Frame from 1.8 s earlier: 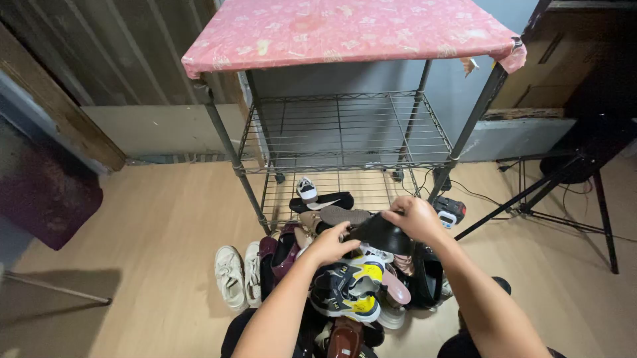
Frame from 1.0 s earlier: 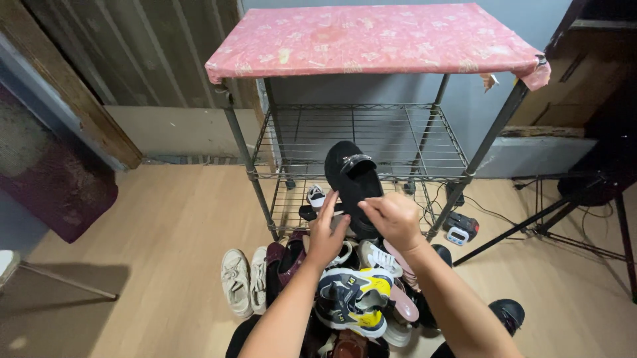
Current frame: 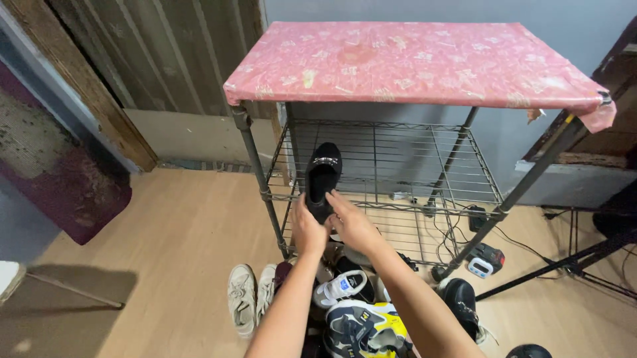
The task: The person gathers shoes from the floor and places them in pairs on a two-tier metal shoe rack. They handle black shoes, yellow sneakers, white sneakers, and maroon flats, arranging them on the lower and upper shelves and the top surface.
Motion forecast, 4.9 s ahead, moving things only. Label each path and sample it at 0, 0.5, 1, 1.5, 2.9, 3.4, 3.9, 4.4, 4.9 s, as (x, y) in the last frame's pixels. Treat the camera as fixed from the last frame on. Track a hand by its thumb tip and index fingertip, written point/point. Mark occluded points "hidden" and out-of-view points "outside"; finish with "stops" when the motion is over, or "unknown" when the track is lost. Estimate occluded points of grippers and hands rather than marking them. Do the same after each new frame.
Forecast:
black loafer with metal chain: (322, 179) (299, 163) (295, 144) (291, 140) stops
left hand: (332, 217)/(304, 194) (307, 190)/(283, 172) (298, 161)/(279, 147) (298, 161)/(274, 153) (302, 167)/(272, 150) (306, 181)/(290, 162) (306, 181)/(290, 163) (306, 182)/(290, 168) (302, 182)/(293, 171)
right hand: (333, 217)/(327, 193) (325, 196)/(325, 173) (315, 198)/(321, 174) (315, 195)/(322, 176) (312, 195)/(322, 175) (315, 195)/(321, 178) (314, 194)/(321, 178) (315, 202)/(324, 180) (316, 205)/(323, 180)

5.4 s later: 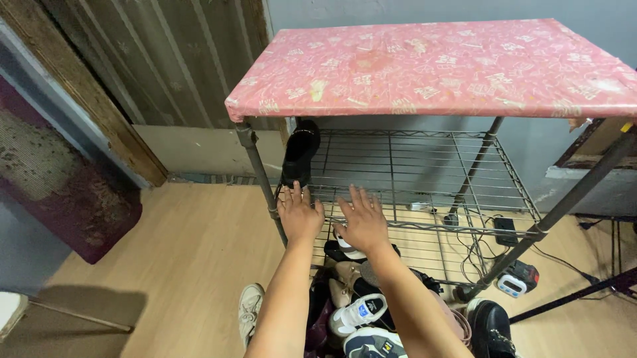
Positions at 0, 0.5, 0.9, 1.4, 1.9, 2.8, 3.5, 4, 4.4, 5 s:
left hand: (318, 202)/(307, 191) (318, 204)/(308, 191) (331, 223)/(315, 201) (355, 256)/(337, 222) (383, 267)/(373, 235) (422, 335)/(427, 310) outside/(451, 347) outside outside (444, 341)/(425, 320)
right hand: (336, 227)/(339, 200) (336, 231)/(339, 200) (338, 252)/(341, 207) (358, 263)/(356, 219) (382, 268)/(391, 228) (428, 341)/(439, 297) outside/(473, 341) outside outside outside

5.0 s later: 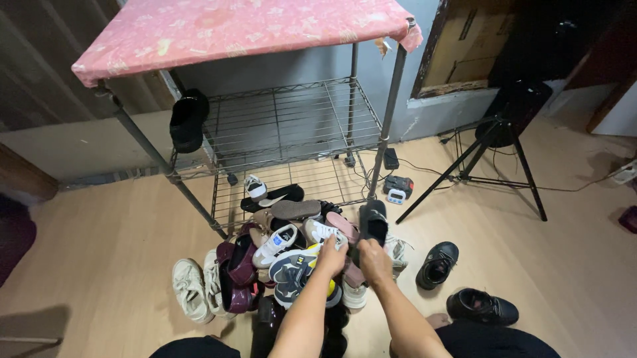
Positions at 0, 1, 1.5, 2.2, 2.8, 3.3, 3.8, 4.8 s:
black loafer with metal buckle: (373, 224) (284, 221) (296, 209) (273, 174) (257, 153) (241, 144) (237, 139) (214, 113)
left hand: (347, 244)/(333, 235) (297, 236)/(275, 214) (297, 230)/(280, 206) (281, 191)/(261, 178) (261, 178)/(248, 168) (246, 160)/(241, 162) (228, 156)/(229, 155) (202, 148)/(173, 135)
right hand: (364, 250)/(361, 250) (308, 242)/(310, 232) (312, 216)/(314, 201) (298, 186)/(296, 175) (279, 167)/(280, 151) (251, 193)/(253, 158) (249, 188)/(256, 165) (225, 151)/(226, 135)

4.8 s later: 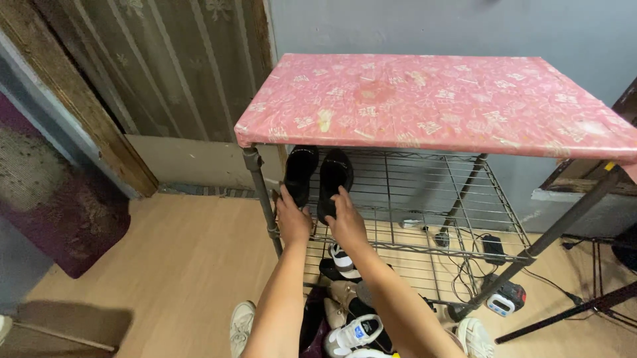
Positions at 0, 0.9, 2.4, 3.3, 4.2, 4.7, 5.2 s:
left hand: (305, 207)/(281, 187) (307, 201)/(288, 191) (312, 197)/(288, 188) (317, 195)/(287, 185) (316, 194)/(300, 187) (310, 194)/(296, 186) (310, 193)/(293, 185)
right hand: (328, 217)/(334, 201) (328, 203)/(339, 175) (321, 199)/(340, 187) (325, 193)/(344, 180) (333, 191)/(344, 174) (323, 195)/(342, 186) (325, 199)/(342, 189)

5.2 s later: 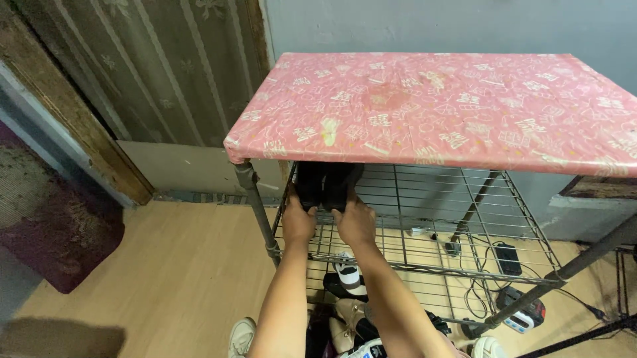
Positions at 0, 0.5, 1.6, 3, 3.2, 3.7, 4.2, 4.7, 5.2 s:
left hand: (313, 205)/(295, 195) (315, 205)/(301, 200) (332, 248)/(317, 232) (332, 348)/(323, 309) outside/(333, 325) outside outside outside outside
right hand: (330, 212)/(348, 200) (333, 209)/(349, 203) (340, 246)/(352, 228) (404, 312)/(392, 276) (424, 347)/(412, 311) outside outside outside outside

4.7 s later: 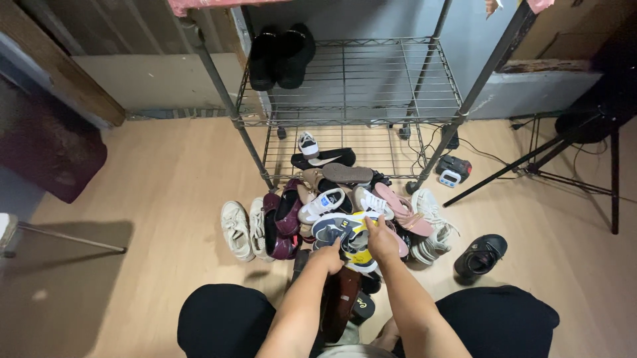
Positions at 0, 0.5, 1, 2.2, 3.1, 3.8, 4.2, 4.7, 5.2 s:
navy and yellow sneaker: (343, 229) (338, 228) (343, 194) (332, 179) (367, 138) (377, 109) (376, 88) (376, 61) (365, 55)
left hand: (344, 261)/(337, 238) (346, 252)/(326, 225) (354, 228)/(326, 208) (339, 210)/(327, 194) (370, 171)/(357, 162) (366, 149)/(362, 131) (362, 125)/(360, 109) (334, 103)/(319, 89) (337, 102)/(321, 94)
right hand: (371, 236)/(366, 218) (370, 223)/(367, 219) (370, 212)/(365, 207) (346, 231)/(355, 192) (365, 178)/(392, 157) (365, 147)/(396, 130) (367, 118)/(391, 107) (368, 84)/(392, 73) (351, 74)/(376, 56)

